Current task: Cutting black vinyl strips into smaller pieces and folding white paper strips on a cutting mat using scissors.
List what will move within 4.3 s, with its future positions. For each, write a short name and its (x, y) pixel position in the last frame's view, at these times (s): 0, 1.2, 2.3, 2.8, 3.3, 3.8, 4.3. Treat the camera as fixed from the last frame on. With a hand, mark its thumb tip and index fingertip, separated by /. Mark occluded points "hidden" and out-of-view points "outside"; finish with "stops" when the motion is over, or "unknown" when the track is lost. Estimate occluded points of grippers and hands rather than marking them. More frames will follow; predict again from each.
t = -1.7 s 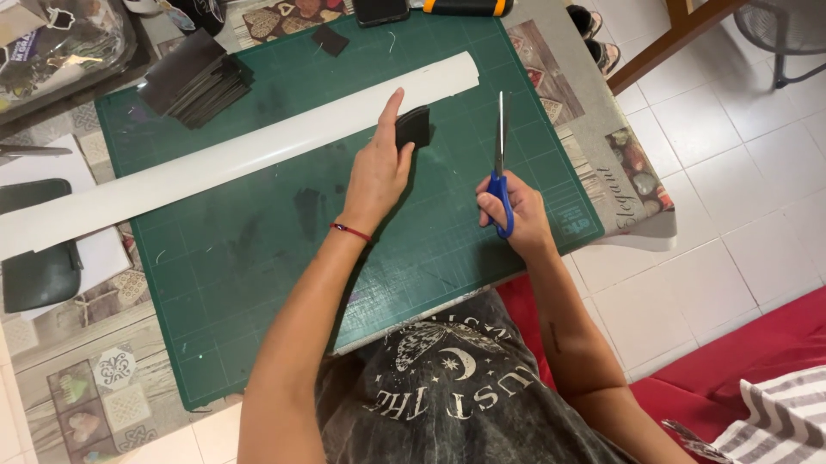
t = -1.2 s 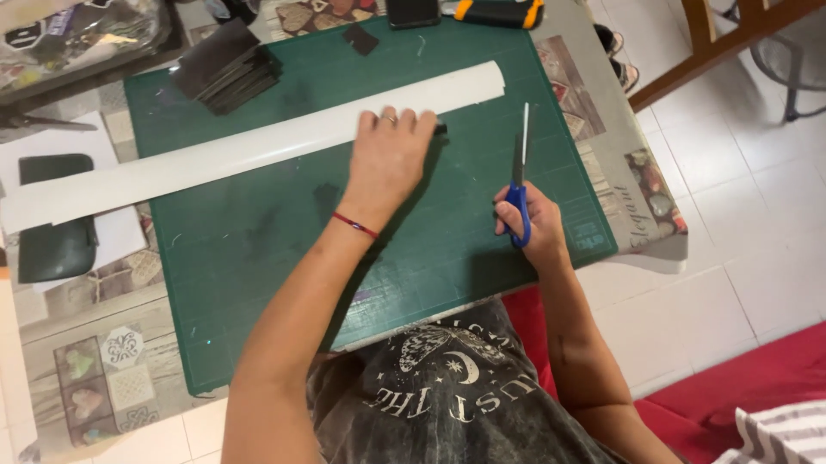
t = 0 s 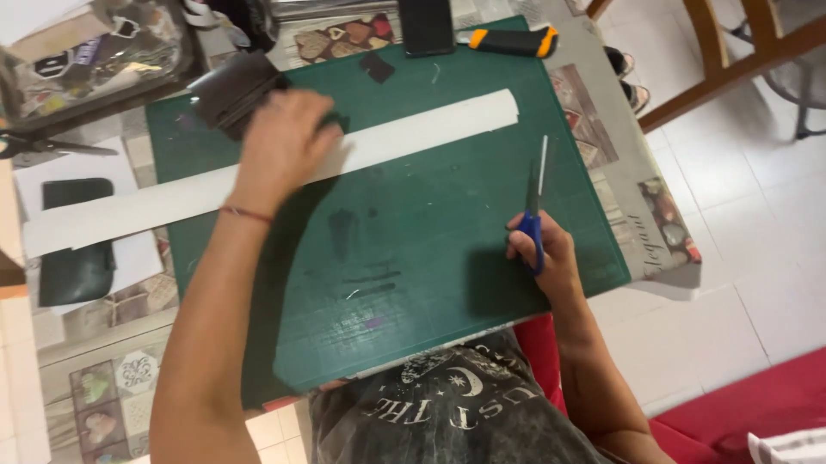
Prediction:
blue-handled scissors: (533, 213) (589, 194) (594, 178) stops
long black vinyl strip with white backing: (277, 168) (269, 174) (277, 183) (299, 199) (473, 225) (454, 157) (431, 192)
left hand: (333, 130)/(329, 109) (345, 173)/(324, 152) (335, 160)/(353, 130) (410, 222)/(434, 198) (438, 243)/(414, 169) (397, 196)/(406, 176) (450, 261)/(418, 163)
right hand: (513, 233)/(510, 232) (542, 173)/(563, 138) (443, 195)/(459, 162) (460, 226)/(464, 221) (526, 208)/(524, 201) (506, 203)/(501, 186) (435, 263)/(423, 212)

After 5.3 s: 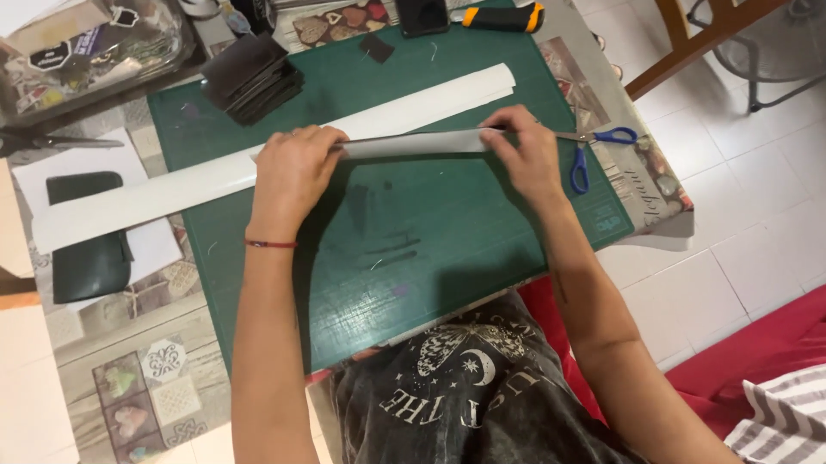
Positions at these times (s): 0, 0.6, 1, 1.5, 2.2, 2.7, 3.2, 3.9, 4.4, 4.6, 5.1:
long black vinyl strip with white backing: (419, 143) (384, 163) (389, 163) (387, 164) (393, 165) (390, 167) (388, 166) (389, 171) (403, 163) (433, 147) (518, 153)
left hand: (338, 153)/(342, 144) (292, 188)/(289, 173) (297, 186)/(286, 185) (292, 188)/(289, 184) (293, 190)/(289, 191) (291, 191)/(281, 189) (279, 190)/(275, 191) (274, 192)/(271, 195) (287, 196)/(281, 196) (312, 189)/(306, 188) (367, 192)/(361, 194)
right hand: (481, 132)/(486, 123) (474, 153)/(485, 122) (482, 149)/(487, 142) (478, 153)/(494, 143) (486, 151)/(490, 135) (480, 158)/(490, 140) (486, 154)/(490, 148) (484, 160)/(480, 139) (499, 144)/(499, 139) (551, 135)/(524, 115) (445, 161)/(446, 143)

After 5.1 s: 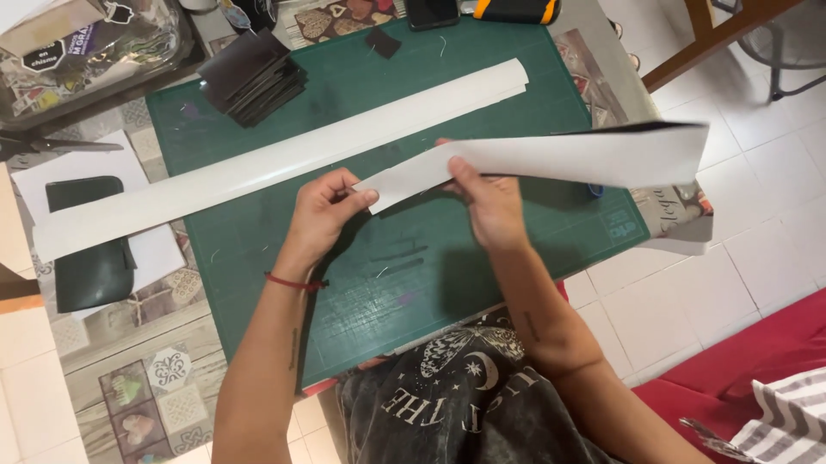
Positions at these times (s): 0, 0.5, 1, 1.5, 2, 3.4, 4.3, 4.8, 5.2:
long black vinyl strip with white backing: (532, 156) (509, 135) (478, 155) (430, 166) (427, 166) (435, 170) (468, 223) (458, 261) (408, 188)
left hand: (374, 195)/(367, 197) (369, 195)/(360, 195) (341, 187)/(336, 189) (326, 191)/(320, 189) (320, 191)/(317, 188) (335, 197)/(333, 192) (319, 184)/(318, 187) (348, 191)/(348, 195) (365, 183)/(367, 182)
right hand: (455, 163)/(456, 143) (567, 125)/(556, 118) (582, 126)/(580, 114) (525, 145)/(523, 140) (523, 152)/(522, 146) (532, 148)/(533, 140) (570, 222)/(554, 198) (480, 294)/(458, 302) (443, 188)/(452, 178)

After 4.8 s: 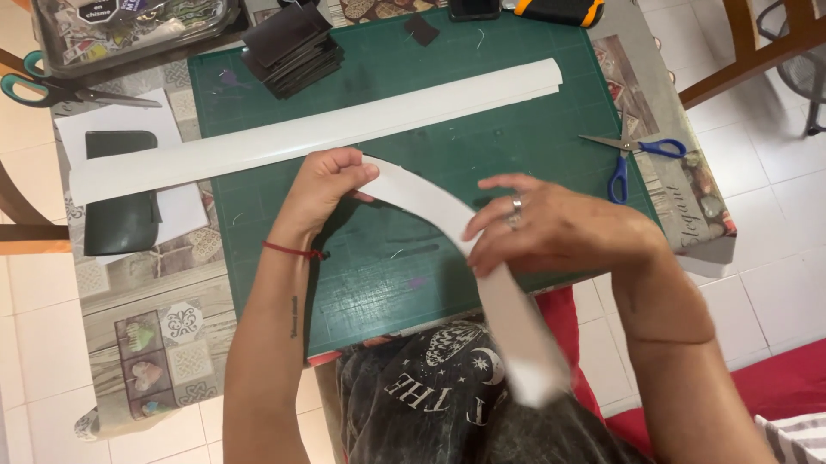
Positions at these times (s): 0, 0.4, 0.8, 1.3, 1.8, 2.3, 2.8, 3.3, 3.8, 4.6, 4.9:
long black vinyl strip with white backing: (478, 245) (434, 172) (435, 168) (433, 169) (432, 166) (435, 166) (444, 158) (441, 161) (440, 167) (442, 177) (445, 176)
left hand: (376, 168)/(375, 172) (393, 163)/(394, 162) (400, 176)/(407, 171) (404, 182)/(408, 177) (411, 187)/(407, 170) (408, 184)/(405, 180) (398, 179)/(396, 183) (391, 176)/(389, 183) (386, 178)/(378, 191) (385, 186)/(377, 199) (388, 186)/(380, 199)
right hand: (501, 272)/(476, 281) (469, 175)/(478, 168) (469, 156)/(474, 153) (472, 149)/(456, 139) (470, 152)/(455, 138) (471, 155)/(459, 137) (481, 165)/(481, 135) (485, 161)/(489, 147) (489, 156)/(489, 148) (493, 156)/(508, 181) (497, 149)/(512, 181)

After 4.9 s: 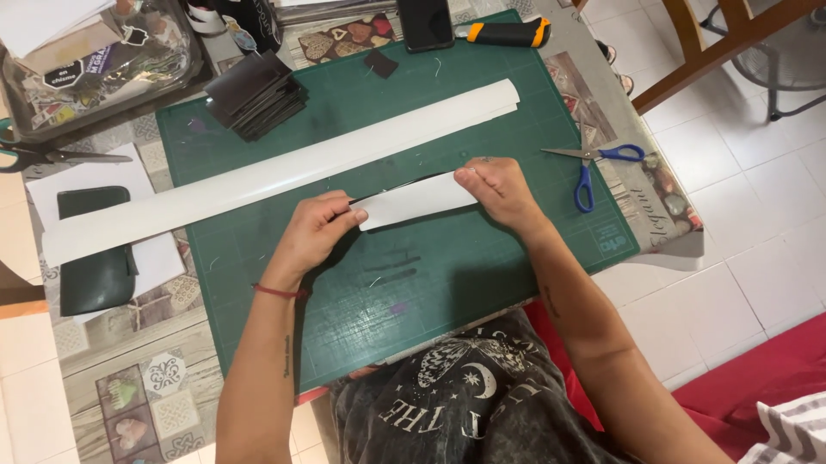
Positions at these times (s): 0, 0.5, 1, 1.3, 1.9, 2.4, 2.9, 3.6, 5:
long black vinyl strip with white backing: (414, 200) (420, 190) (424, 189) (422, 189) (421, 191) (423, 217) (429, 257) (413, 226) (407, 213)
left hand: (360, 215)/(354, 228) (365, 204)/(371, 205) (364, 199)/(371, 187) (369, 200)/(376, 193) (365, 194)/(373, 185) (364, 201)/(376, 195) (381, 219)/(392, 215) (391, 216)/(401, 209) (397, 227)/(402, 204)
right hand: (460, 169)/(479, 198) (466, 163)/(491, 188) (474, 165)/(494, 192) (474, 162)/(495, 192) (473, 163)/(494, 193) (459, 188)/(448, 157) (440, 240)/(416, 255) (427, 228)/(426, 218) (425, 209)/(414, 195)

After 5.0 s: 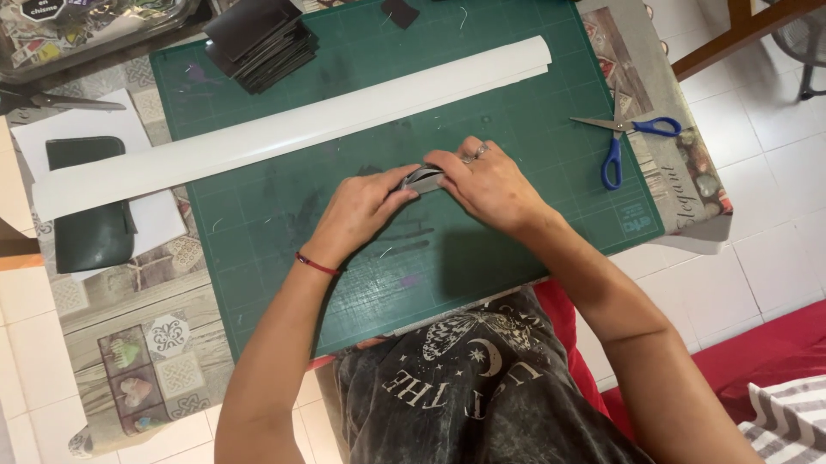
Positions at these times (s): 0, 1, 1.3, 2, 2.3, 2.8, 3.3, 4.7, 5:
long black vinyl strip with white backing: (423, 179) (419, 180) (419, 169) (423, 179) (422, 182) (427, 184) (435, 200) (423, 171) (427, 170)
left hand: (412, 194)/(418, 169) (407, 189)/(410, 178) (397, 177)/(401, 171) (402, 184)/(410, 176) (401, 184)/(408, 179) (407, 185)/(416, 178) (409, 202)/(417, 193) (425, 203)/(410, 147) (429, 205)/(417, 151)
right hand: (442, 176)/(431, 160) (438, 183)/(445, 176) (432, 190)/(433, 148) (438, 177)/(438, 175) (441, 178)/(445, 178) (450, 175)/(476, 189) (454, 175)/(471, 195) (430, 186)/(431, 168) (427, 188)/(428, 174)

